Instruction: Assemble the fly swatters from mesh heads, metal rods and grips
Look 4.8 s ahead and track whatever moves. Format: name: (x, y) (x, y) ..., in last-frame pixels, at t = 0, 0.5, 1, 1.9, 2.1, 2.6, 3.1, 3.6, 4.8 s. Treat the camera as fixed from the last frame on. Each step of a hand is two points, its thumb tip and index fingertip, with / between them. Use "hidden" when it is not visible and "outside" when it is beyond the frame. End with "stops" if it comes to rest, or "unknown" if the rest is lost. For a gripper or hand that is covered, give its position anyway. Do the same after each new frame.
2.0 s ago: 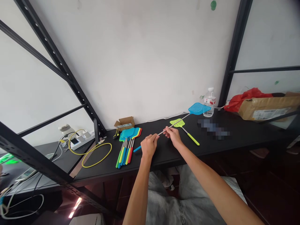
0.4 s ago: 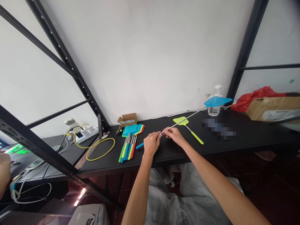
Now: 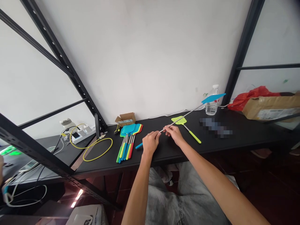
blue fly swatter: (181, 119) (183, 119) (183, 120) (183, 121) (181, 121) (177, 120) (174, 121) (189, 109) (171, 122)
left hand: (159, 133)/(159, 133) (158, 134)/(158, 134) (153, 133)/(153, 131) (157, 134)/(156, 133) (158, 135)/(157, 133) (157, 134)/(158, 133) (157, 134)/(156, 131) (158, 135)/(158, 133) (159, 135)/(158, 136)
right hand: (165, 126)/(164, 129) (172, 122)/(170, 126) (175, 121)/(172, 124) (173, 123)/(171, 126) (169, 125)/(167, 128) (159, 131)/(157, 133) (169, 122)/(166, 122) (197, 99)/(191, 103) (168, 121)/(165, 125)

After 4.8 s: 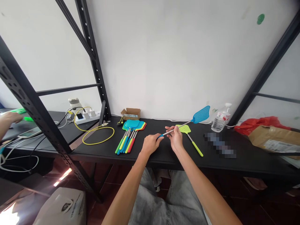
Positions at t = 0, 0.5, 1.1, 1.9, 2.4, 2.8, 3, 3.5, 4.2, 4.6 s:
blue fly swatter: (178, 127) (178, 125) (181, 125) (171, 128) (171, 128) (170, 123) (170, 123) (183, 125) (187, 134) (193, 136)
left hand: (163, 137)/(161, 138) (162, 136)/(161, 138) (162, 136)/(160, 140) (161, 136)/(159, 140) (161, 135)/(159, 140) (160, 134)/(159, 139) (160, 134)/(160, 139) (160, 134)/(160, 138) (160, 135)/(160, 139) (154, 134)/(154, 136)
right hand: (176, 125)/(171, 129) (200, 118)/(193, 119) (205, 112)/(205, 112) (187, 117)/(188, 118) (179, 121)/(179, 121) (165, 127)/(163, 125) (164, 128)/(162, 127) (184, 129)/(183, 131) (189, 138)/(188, 138) (179, 140)/(179, 137)

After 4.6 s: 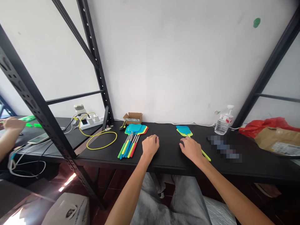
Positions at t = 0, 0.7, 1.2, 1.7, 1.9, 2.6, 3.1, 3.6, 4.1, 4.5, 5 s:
blue fly swatter: (130, 136) (132, 135) (146, 130) (169, 137) (169, 138) (171, 138) (175, 136) (179, 136) (180, 134) (181, 134) (185, 135)
left hand: (156, 137)/(156, 140) (131, 138)/(130, 139) (144, 132)/(143, 131) (167, 140)/(166, 138) (167, 141)/(166, 139) (164, 140)/(164, 141) (159, 139)/(160, 138) (164, 141)/(164, 141) (166, 140)/(165, 140) (164, 140)/(163, 143) (164, 140)/(163, 141)
right hand: (182, 143)/(182, 141) (177, 146)/(176, 147) (176, 145)/(174, 145) (173, 135)/(170, 137) (172, 136)/(170, 138) (175, 135)/(174, 137) (184, 132)/(182, 135) (184, 132)/(180, 134) (174, 135)/(169, 137) (177, 134)/(173, 135) (187, 133)/(183, 134)

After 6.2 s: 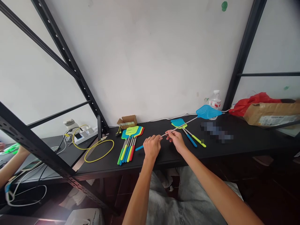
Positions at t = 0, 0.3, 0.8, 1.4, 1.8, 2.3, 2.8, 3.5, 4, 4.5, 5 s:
left hand: (161, 138)/(160, 137) (160, 138)/(160, 138) (159, 139)/(159, 139) (161, 139)/(161, 138) (160, 139)/(161, 138) (158, 137)/(159, 137) (155, 138)/(156, 137) (153, 139)/(152, 138) (154, 139)/(153, 138) (157, 141)/(157, 139) (156, 141)/(156, 139)
right hand: (168, 131)/(165, 133) (176, 127)/(173, 130) (178, 126)/(174, 129) (166, 134)/(164, 135) (167, 132)/(164, 135) (170, 129)/(167, 133) (172, 128)/(168, 132) (172, 129)/(169, 132) (171, 130)/(169, 133) (166, 133)/(164, 135) (165, 133)/(162, 135)

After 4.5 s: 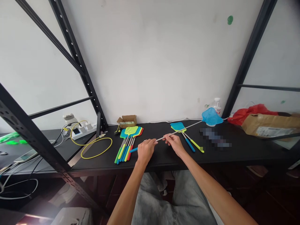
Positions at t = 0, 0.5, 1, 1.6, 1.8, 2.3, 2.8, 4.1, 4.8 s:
blue fly swatter: (178, 131) (177, 130) (174, 129) (176, 129) (175, 128) (184, 123) (179, 125) (168, 130) (168, 129)
right hand: (166, 135)/(163, 137) (164, 135)/(162, 137) (157, 138)/(155, 139) (164, 133)/(160, 133) (178, 123)/(174, 124) (191, 115)/(189, 117) (183, 119)/(181, 121) (163, 132)/(159, 134) (182, 115)/(183, 115)

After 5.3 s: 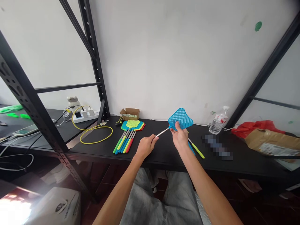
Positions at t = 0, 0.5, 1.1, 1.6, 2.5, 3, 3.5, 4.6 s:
blue fly swatter: (166, 129) (164, 131) (161, 128) (176, 122) (183, 134) (183, 135) (182, 137) (182, 137)
red fly swatter: (134, 135) (134, 135) (134, 135) (134, 135) (134, 135) (134, 135) (139, 135) (160, 137)
left hand: (157, 138)/(155, 143) (157, 138)/(154, 143) (156, 136)/(155, 141) (157, 138)/(158, 138) (157, 139)/(158, 140) (146, 137)/(144, 134) (145, 138)/(144, 136) (159, 138)/(159, 137)
right hand: (176, 122)/(177, 124) (172, 123)/(173, 127) (159, 131)/(157, 129) (175, 123)/(172, 123) (183, 135)/(182, 135) (178, 135)/(179, 134) (170, 137)/(169, 138) (163, 134)/(161, 136)

